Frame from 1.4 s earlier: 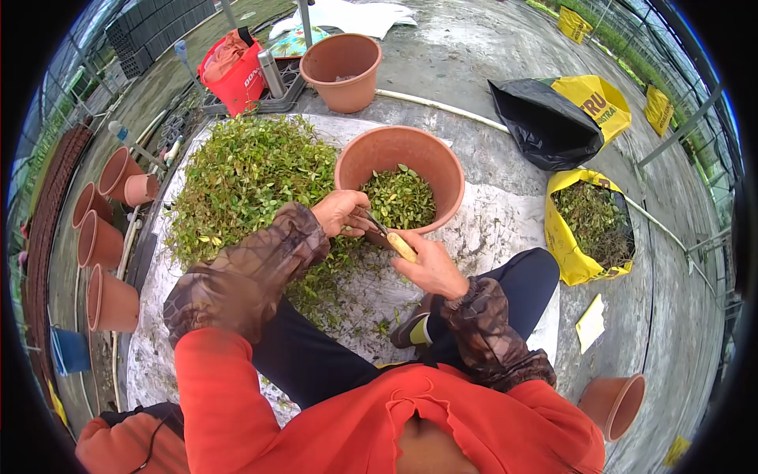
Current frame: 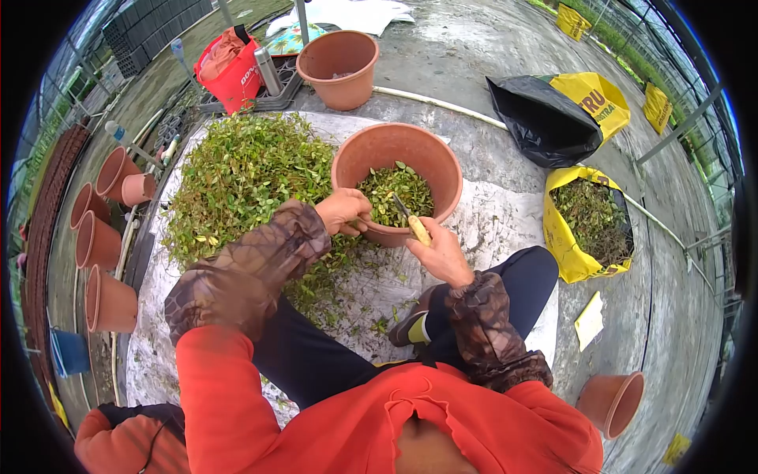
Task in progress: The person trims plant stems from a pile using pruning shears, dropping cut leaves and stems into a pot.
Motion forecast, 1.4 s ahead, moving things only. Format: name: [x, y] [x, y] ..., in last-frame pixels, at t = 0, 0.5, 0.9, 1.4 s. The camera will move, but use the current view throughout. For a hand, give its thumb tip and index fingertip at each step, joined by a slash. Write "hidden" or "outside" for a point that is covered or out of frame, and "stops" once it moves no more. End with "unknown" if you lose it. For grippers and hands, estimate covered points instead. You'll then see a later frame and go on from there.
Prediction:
pruning shears with yellow handle: [413, 223] [404, 220] [428, 211] [425, 214]
right hand: [411, 242]/[415, 222] [404, 244]/[408, 221] [424, 228]/[431, 211] [422, 232]/[426, 215]

